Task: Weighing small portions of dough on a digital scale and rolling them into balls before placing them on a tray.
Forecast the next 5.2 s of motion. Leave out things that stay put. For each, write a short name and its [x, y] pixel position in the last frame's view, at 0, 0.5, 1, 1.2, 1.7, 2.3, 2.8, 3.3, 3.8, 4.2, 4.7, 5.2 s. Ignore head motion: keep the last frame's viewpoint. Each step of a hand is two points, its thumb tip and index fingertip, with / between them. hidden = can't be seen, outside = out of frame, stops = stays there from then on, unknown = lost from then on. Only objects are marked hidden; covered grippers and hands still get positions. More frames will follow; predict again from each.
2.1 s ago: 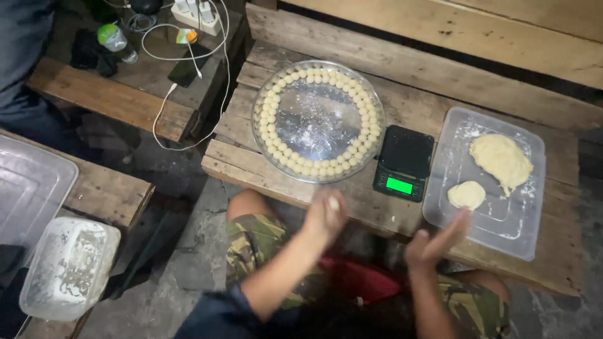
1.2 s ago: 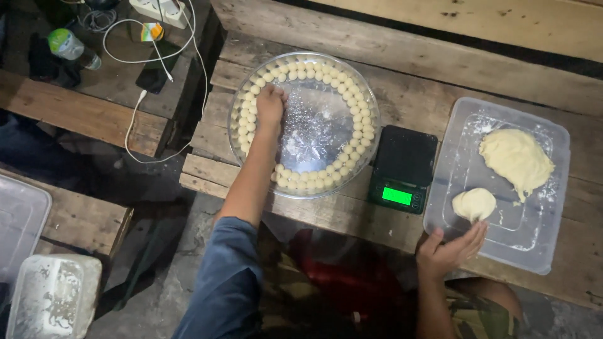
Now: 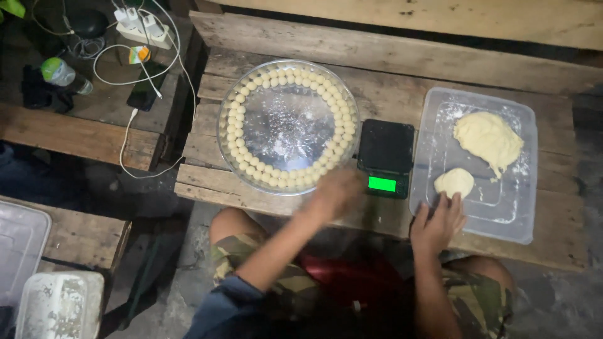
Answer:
small dough portion: hidden hidden hidden hidden hidden [481, 201] [394, 152] [387, 148] [400, 153] stops
left hand: [359, 193]/[366, 183] [416, 238]/[448, 214] [439, 220]/[448, 185] [437, 218]/[444, 184] [444, 223]/[450, 187] [437, 234]/[451, 196] [352, 276]/[361, 264] [353, 275]/[363, 262] [352, 276]/[359, 260] [352, 277]/[357, 264] [373, 282]/[383, 268] [362, 281]/[376, 268]
right hand: [423, 203]/[445, 193] [444, 194]/[455, 190] [454, 199]/[456, 196] [452, 202]/[454, 199] [448, 198]/[450, 197] [479, 207]/[490, 199] [399, 148]/[400, 141] [395, 143]/[395, 133] [419, 131]/[420, 128] [445, 199]/[468, 186] [451, 202]/[455, 207] [462, 195]/[455, 191]

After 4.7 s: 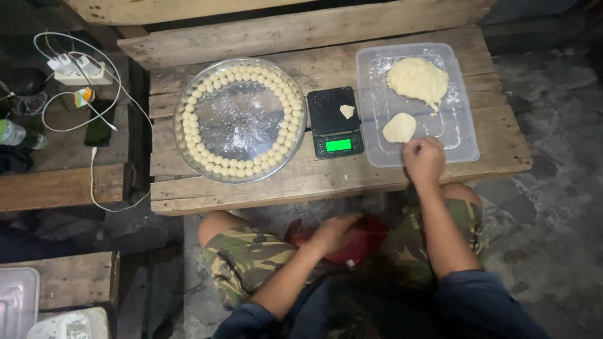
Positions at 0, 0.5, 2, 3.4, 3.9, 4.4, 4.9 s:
left hand: [354, 231]/[361, 218] [349, 237]/[358, 222] [342, 234]/[351, 223] [334, 233]/[344, 195] [298, 220]/[335, 182] [314, 221]/[344, 193] [331, 228]/[345, 199]
right hand: [407, 143]/[411, 147] [408, 130]/[402, 129] [346, 107]/[354, 99] [338, 285]/[338, 217] [323, 293]/[331, 210] [355, 228]/[356, 202] [338, 274]/[334, 227]

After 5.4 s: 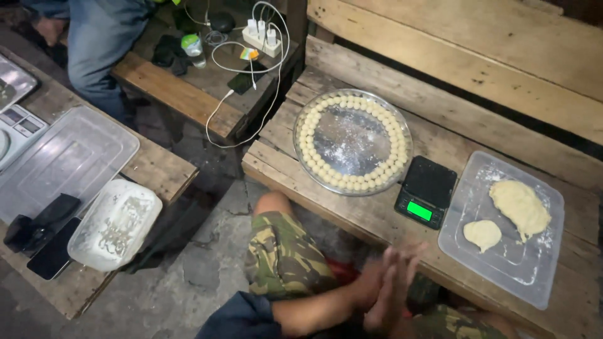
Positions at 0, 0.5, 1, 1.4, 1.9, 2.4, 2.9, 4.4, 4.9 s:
left hand: [393, 248]/[414, 240] [407, 263]/[414, 245] [379, 303]/[395, 265] [394, 270]/[405, 255] [372, 218]/[374, 212] [335, 111]/[337, 115] [331, 117]/[331, 112] [358, 258]/[351, 263] [359, 259]/[355, 262]
right hand: [390, 287]/[411, 264] [409, 268]/[442, 250] [386, 294]/[414, 260] [382, 264]/[399, 242] [516, 277]/[541, 272] [511, 273]/[537, 274] [511, 271]/[536, 271] unknown

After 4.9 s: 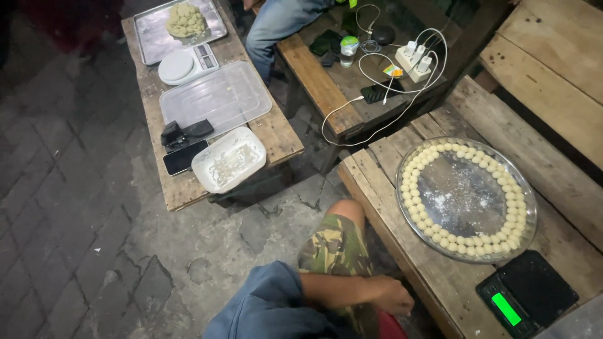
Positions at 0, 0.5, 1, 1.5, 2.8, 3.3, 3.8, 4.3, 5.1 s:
small dough portion: hidden hidden hidden hidden [566, 305] [538, 288] [542, 292] stops
left hand: [409, 313]/[403, 314] [414, 320]/[412, 320] outside outside outside [411, 336]/[423, 335] outside/[412, 337] [412, 334]/[414, 331] outside

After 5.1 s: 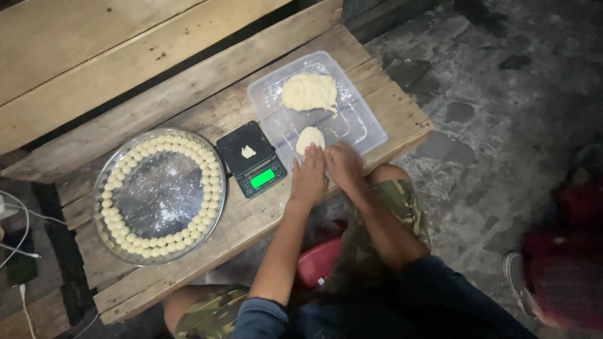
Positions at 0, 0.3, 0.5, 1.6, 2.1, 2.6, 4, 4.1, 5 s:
left hand: [326, 177]/[320, 149] [321, 217]/[325, 189] [315, 262]/[325, 246] [299, 261]/[299, 249] [295, 262]/[295, 249] [295, 264]/[292, 251] [299, 257]/[298, 248] [294, 258]/[294, 248] [294, 262]/[297, 252]
right hand: [324, 153]/[329, 158] [329, 148]/[330, 149] [318, 148]/[313, 148] [306, 138]/[312, 133] [324, 143]/[328, 142] [328, 141]/[328, 141] [273, 142]/[276, 146] [257, 144]/[260, 145] [303, 143]/[305, 121]

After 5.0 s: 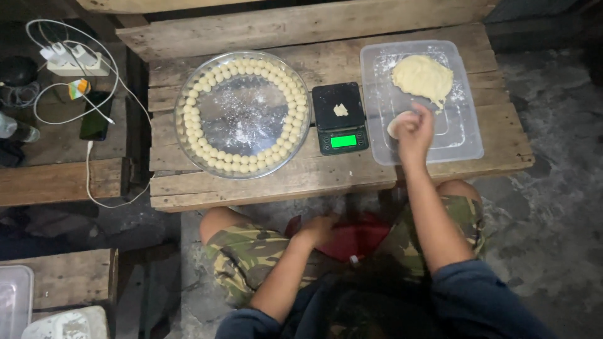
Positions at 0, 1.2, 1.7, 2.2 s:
left hand: [338, 232]/[341, 225] [405, 172]/[411, 134] [386, 213]/[397, 194] [329, 158]/[329, 152]
right hand: [400, 125]/[414, 104] [414, 139]/[415, 141] [406, 129]/[406, 127] [409, 123]/[412, 126]

